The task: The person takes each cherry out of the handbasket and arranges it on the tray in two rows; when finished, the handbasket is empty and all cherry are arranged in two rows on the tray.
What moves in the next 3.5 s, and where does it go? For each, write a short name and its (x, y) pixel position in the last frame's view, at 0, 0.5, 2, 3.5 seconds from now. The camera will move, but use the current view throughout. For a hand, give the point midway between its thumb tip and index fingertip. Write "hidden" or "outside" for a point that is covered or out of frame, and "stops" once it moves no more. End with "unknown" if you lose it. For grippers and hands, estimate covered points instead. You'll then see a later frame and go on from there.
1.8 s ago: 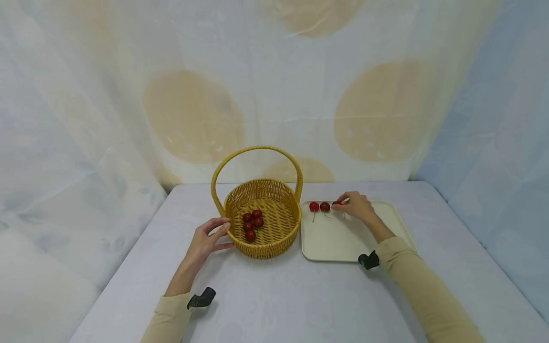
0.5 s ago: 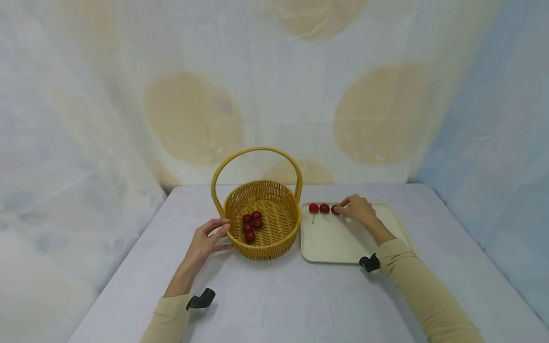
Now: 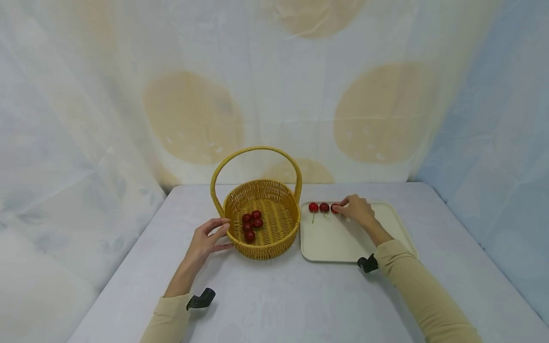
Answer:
right hand: (338, 206) (340, 204) (294, 211) (263, 219)

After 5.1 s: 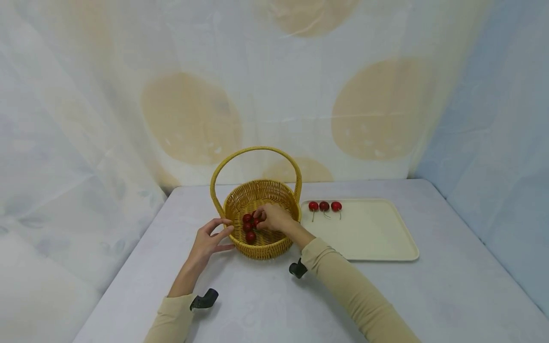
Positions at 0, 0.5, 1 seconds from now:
dark red cherry: (256, 221) (259, 215) (265, 210)
right hand: (257, 223) (259, 214) (264, 212)

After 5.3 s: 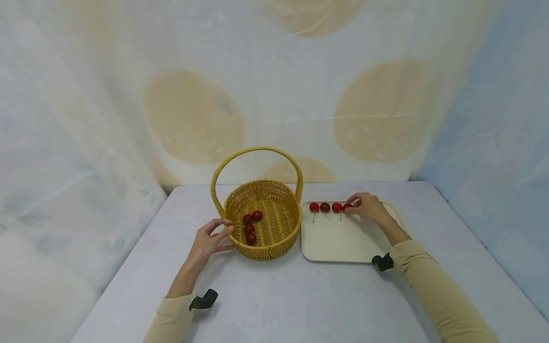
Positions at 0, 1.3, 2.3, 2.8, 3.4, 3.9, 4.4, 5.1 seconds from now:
right hand: (347, 206) (314, 208) (282, 215) (267, 222) (262, 222) (257, 216) stops

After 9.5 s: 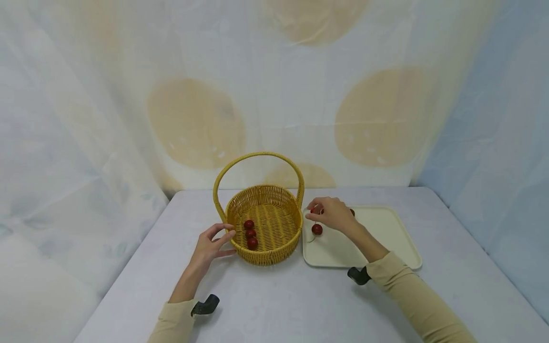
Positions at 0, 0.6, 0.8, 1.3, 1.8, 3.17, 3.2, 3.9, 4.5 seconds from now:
right hand: (309, 214) (284, 217) (276, 220) (266, 226) (261, 227) (251, 231) (250, 231) (249, 235) (251, 230)

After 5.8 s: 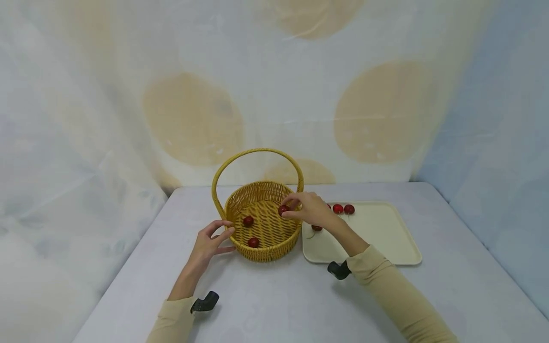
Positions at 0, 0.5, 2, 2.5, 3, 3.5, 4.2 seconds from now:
dark red cherry: (284, 211) (304, 209) (329, 221) (330, 225) stops
right hand: (283, 211) (303, 210) (329, 221) (330, 223) (328, 224) (330, 217) (305, 214)

